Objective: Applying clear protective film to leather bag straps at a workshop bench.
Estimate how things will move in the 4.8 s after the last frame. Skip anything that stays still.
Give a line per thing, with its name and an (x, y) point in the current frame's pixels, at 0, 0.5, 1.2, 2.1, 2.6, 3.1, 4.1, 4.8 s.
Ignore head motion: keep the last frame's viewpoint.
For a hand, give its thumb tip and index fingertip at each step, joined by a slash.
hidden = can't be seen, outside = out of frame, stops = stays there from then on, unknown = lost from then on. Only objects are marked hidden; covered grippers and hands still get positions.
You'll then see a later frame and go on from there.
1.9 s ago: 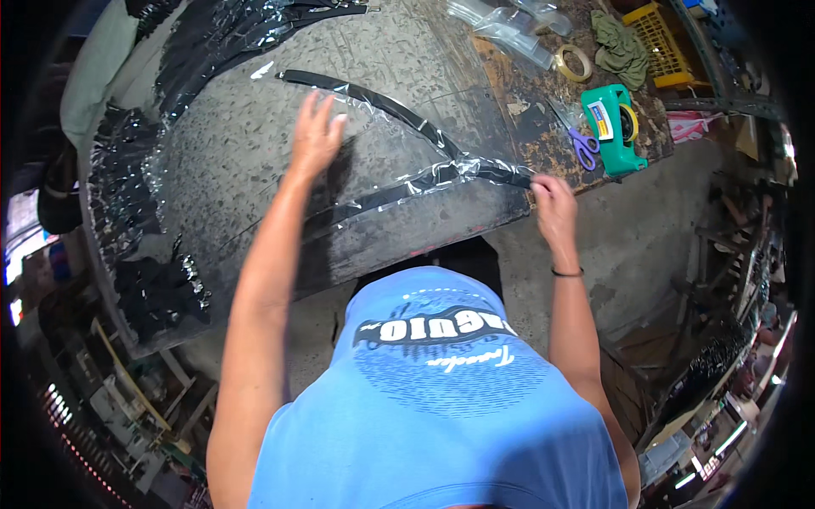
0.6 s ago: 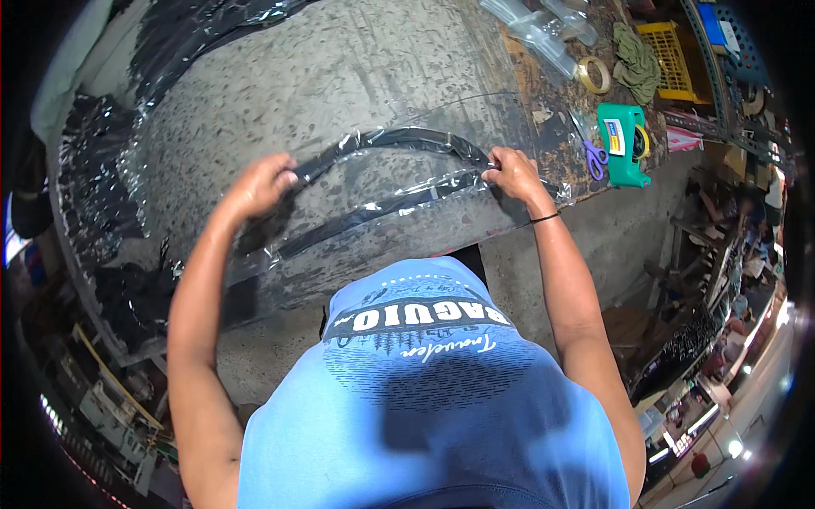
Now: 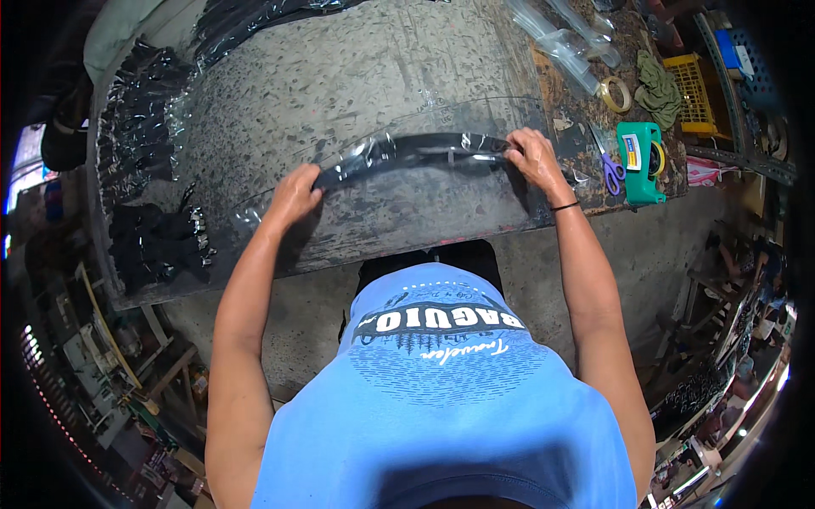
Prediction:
black Y-shaped strap in clear film: (414, 145) (432, 129) (465, 147) (463, 151) (474, 159) (469, 156) stops
left hand: (318, 191)/(315, 174) (298, 196)/(299, 176) (308, 103)/(303, 105) (371, 109)/(355, 86) (474, 175)/(483, 156) (457, 176)/(450, 160) (461, 172)/(451, 170) (477, 168)/(482, 159)
right hand: (510, 151)/(513, 143) (487, 163)/(487, 153) (530, 185)/(546, 162) unknown

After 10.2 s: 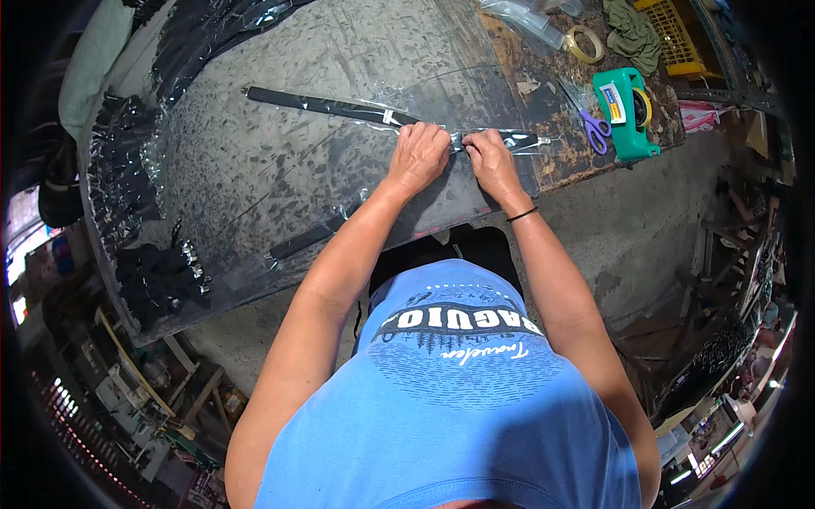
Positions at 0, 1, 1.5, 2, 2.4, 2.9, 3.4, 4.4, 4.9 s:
left hand: (442, 146)/(445, 143) (445, 143)/(444, 141) (445, 143)/(445, 141) (386, 124)/(373, 99) (404, 129)/(392, 96) (440, 160)/(431, 129) (448, 146)/(447, 140) stops

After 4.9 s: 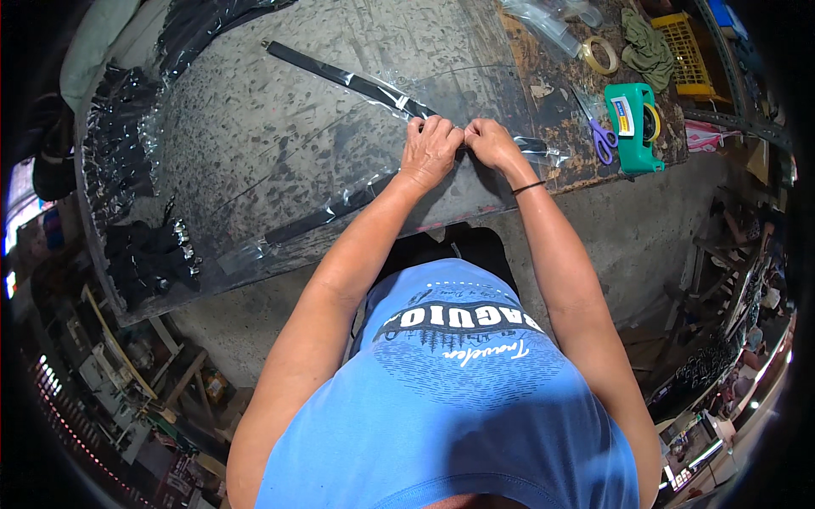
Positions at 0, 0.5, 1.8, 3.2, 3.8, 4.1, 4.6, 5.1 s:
left hand: (453, 144)/(457, 138) (456, 142)/(457, 136) (453, 143)/(457, 133) (432, 172)/(424, 140) (431, 141)/(415, 106) (458, 168)/(456, 137) (461, 171)/(452, 136) (450, 172)/(447, 136)
right hand: (467, 134)/(469, 134) (467, 140)/(467, 134) (465, 134)/(469, 133) (485, 162)/(467, 139) (485, 165)/(468, 139) (478, 164)/(466, 138) (485, 163)/(475, 138) (670, 185)/(665, 186)

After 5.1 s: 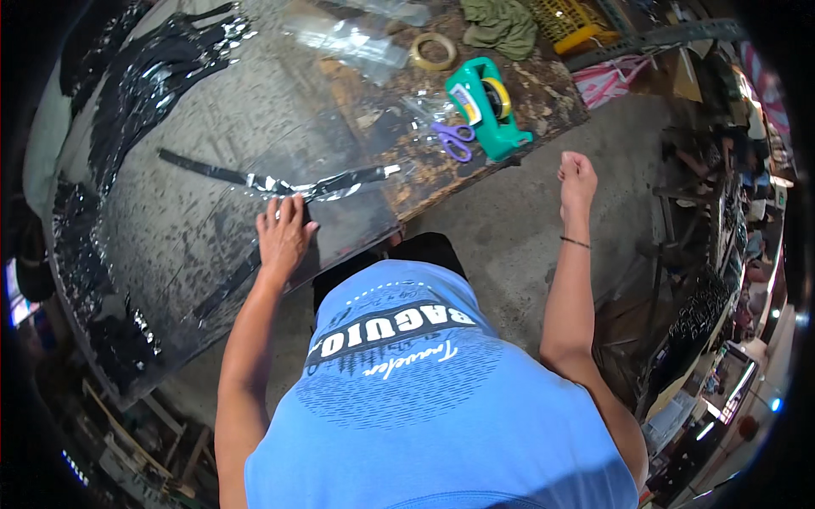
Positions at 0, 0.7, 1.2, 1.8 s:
right hand: (559, 152)/(555, 155) (519, 130)/(520, 130) (521, 146)/(527, 134) (502, 193)/(507, 173)

